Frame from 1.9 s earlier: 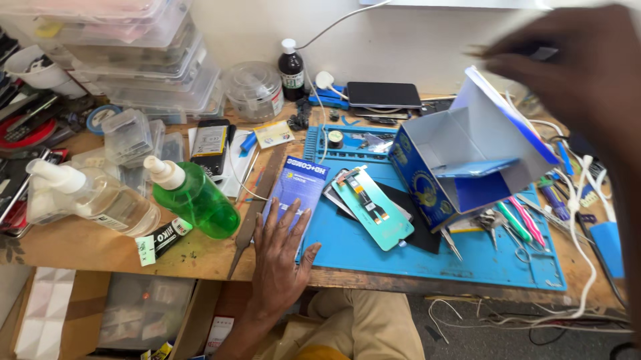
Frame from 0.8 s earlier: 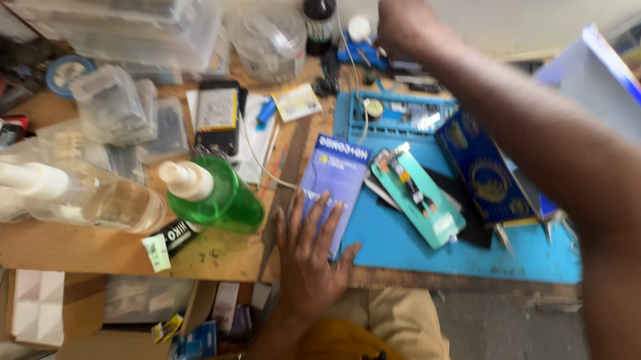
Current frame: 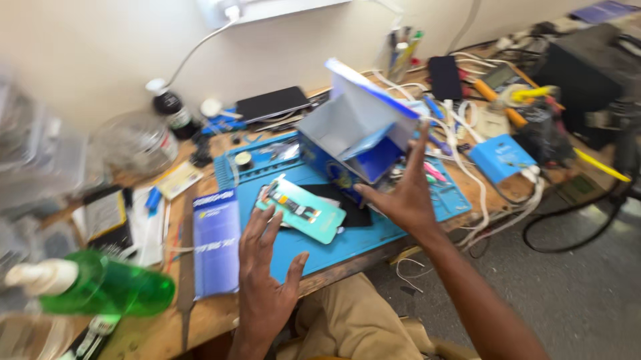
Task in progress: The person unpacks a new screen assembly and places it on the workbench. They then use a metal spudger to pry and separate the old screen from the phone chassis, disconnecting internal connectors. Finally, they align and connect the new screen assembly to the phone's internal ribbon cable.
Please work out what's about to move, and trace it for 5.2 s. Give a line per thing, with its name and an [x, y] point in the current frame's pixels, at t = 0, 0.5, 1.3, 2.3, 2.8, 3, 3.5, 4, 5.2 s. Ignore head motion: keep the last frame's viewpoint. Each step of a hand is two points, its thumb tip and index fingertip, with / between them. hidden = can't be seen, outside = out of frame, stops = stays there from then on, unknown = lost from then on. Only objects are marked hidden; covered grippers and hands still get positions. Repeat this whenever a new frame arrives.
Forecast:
blue cardboard box with open lid: [356, 135] [413, 191] [415, 207] [424, 220] [431, 259] [432, 270] [436, 292] stops
flat purple HD+ Combo packet: [215, 243] [215, 243] [215, 243] [215, 243] [226, 236] [209, 229] [372, 287] [512, 336] hidden
blue-grey phone back cover: [368, 141] [421, 214] hidden [429, 229] [470, 247] [487, 255] [533, 275] [533, 275] hidden
left hand: [304, 253]/[277, 213] [413, 306]/[398, 248] [463, 262]/[453, 228] [503, 326]/[488, 267] [274, 266]/[238, 222] [233, 269]/[222, 237] [318, 296]/[317, 276] [434, 350]/[467, 342] [271, 212]/[249, 187]
right hand: [357, 193]/[429, 124] [417, 263]/[530, 221] [430, 286]/[547, 254] [440, 317]/[559, 278] unknown

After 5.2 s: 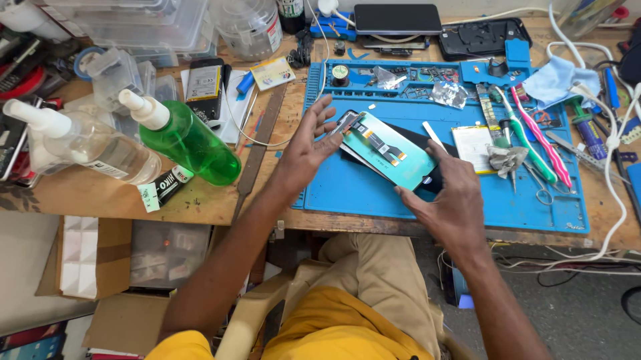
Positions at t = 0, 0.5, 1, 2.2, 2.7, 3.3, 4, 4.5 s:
teal replacement screen assembly: [386, 150] [373, 172] [332, 138] [476, 147] [394, 155] stops
opened phone chassis: [359, 148] [359, 148] [359, 148] [372, 155] [388, 256] [499, 139] [480, 143] [456, 122]
long metal tweezers: [434, 137] [434, 137] [487, 136] hidden [465, 118] hidden hidden [494, 129]
left hand: [340, 135]/[329, 100] [319, 162]/[331, 149] [291, 174]/[286, 155] [339, 169]/[361, 108] [299, 284]/[314, 181] [399, 151]/[387, 109] [432, 164]/[425, 160] [401, 178]/[401, 152]
right hand: [402, 191]/[433, 143] [425, 211]/[457, 156] [497, 165]/[509, 146] [503, 139]/[488, 135] [459, 132]/[465, 116] [501, 218]/[430, 150] [457, 213]/[450, 155] [407, 187]/[457, 139]

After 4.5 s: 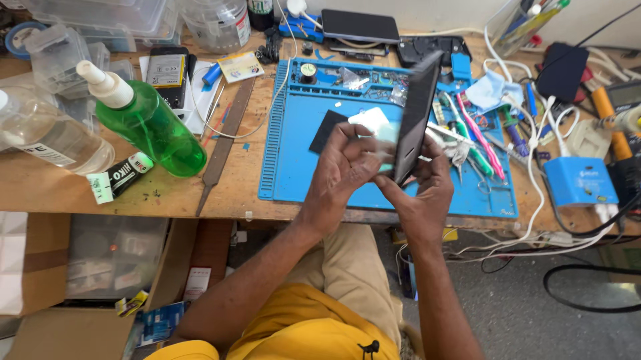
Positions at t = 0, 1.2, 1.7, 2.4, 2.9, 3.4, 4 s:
opened phone chassis: [416, 118] [295, 124] [301, 126] [324, 121] [311, 137] [303, 142] [301, 141]
left hand: [369, 166]/[369, 143] [297, 151]/[292, 138] [306, 152]/[301, 136] [326, 137]/[319, 124] [314, 144]/[313, 135] [306, 147]/[307, 140] [302, 150]/[303, 143]
right hand: [374, 177]/[415, 135] [386, 189]/[413, 135] [334, 200]/[359, 136] [391, 166]/[340, 157] [380, 179]/[378, 168] [383, 180]/[383, 172] [491, 158]/[485, 143]

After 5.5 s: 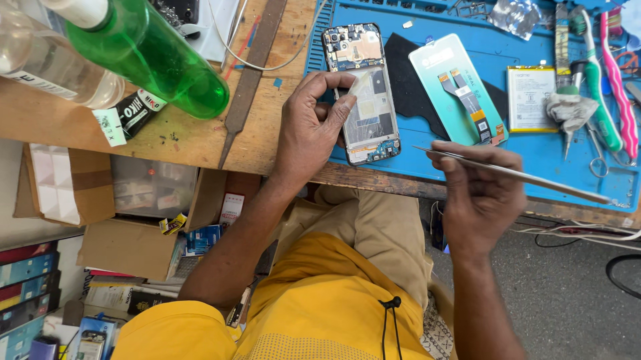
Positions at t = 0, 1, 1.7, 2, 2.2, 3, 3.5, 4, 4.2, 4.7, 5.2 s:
long metal tweezers: [521, 175] [479, 168] [467, 182] [443, 212] [431, 215] [478, 177] [484, 155] [487, 172] [484, 170] stops
left hand: [353, 98]/[354, 85] [352, 100]/[354, 83] [354, 100]/[354, 81] [356, 98]/[355, 79] [356, 100]/[355, 83] [356, 102]/[356, 83] [363, 105]/[359, 82] [362, 105]/[360, 80] [360, 110]/[356, 88] [363, 106]/[358, 81] [365, 106]/[360, 83]
right hand: [448, 151]/[471, 150] [420, 152]/[436, 147] [416, 159]/[429, 159] [403, 169]/[415, 174] [400, 172]/[411, 180] [420, 157]/[433, 155] [416, 146]/[428, 146] [427, 154]/[443, 153] [424, 150]/[440, 150] stops

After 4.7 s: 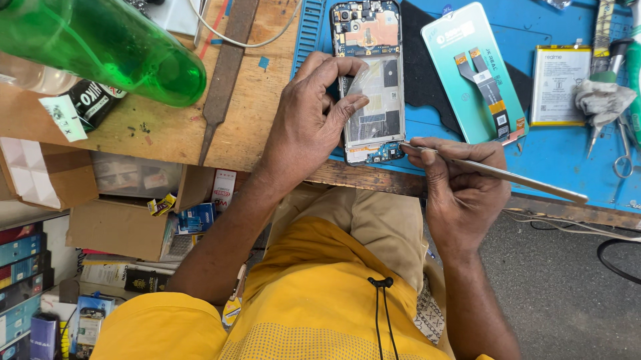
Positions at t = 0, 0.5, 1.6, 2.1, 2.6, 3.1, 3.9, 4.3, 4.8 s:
opened phone chassis: [368, 82] [370, 83] [364, 93] stops
long metal tweezers: [496, 172] [493, 174] [491, 196] [476, 196] [496, 179] [499, 191] [510, 198] [506, 196] [489, 187]
left hand: [366, 96]/[361, 66] [368, 97]/[364, 68] [359, 110]/[345, 59] [372, 178]/[375, 130] [374, 174]/[378, 131] [374, 170]/[396, 149] [384, 146]/[391, 131] [392, 146]/[393, 130] [383, 142]/[391, 131]
right hand: [430, 149]/[448, 150] [429, 149]/[447, 149] [428, 166]/[449, 165] [420, 163]/[439, 164] [431, 155]/[450, 159] [443, 172]/[461, 178] [452, 169]/[474, 176] [442, 169]/[467, 172] [425, 162]/[450, 158]

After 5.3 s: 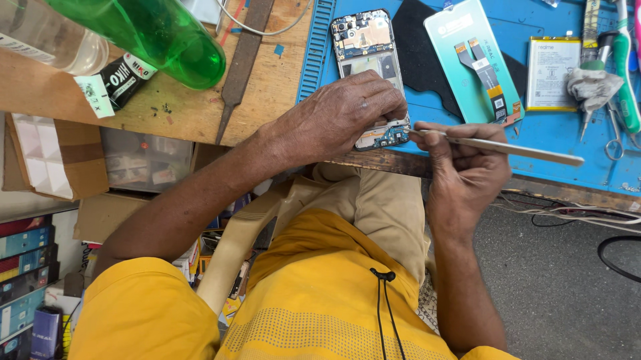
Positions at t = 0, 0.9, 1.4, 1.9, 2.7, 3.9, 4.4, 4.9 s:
long metal tweezers: [496, 146] [494, 135] [498, 134] [509, 152] [509, 152] [485, 158] [499, 165] [470, 178]
left hand: [383, 126]/[395, 113] [382, 124]/[395, 114] [389, 131]/[395, 118] [389, 120]/[397, 109] [365, 98]/[361, 109] [368, 155]/[372, 125] [374, 133]/[379, 126] [386, 133]/[382, 125]
right hand: [434, 130]/[454, 133] [425, 127]/[449, 126] [431, 125]/[454, 123] [451, 132]/[473, 142] [452, 132]/[475, 140] [423, 141]/[440, 140] [440, 141]/[463, 143] [417, 155]/[437, 153]

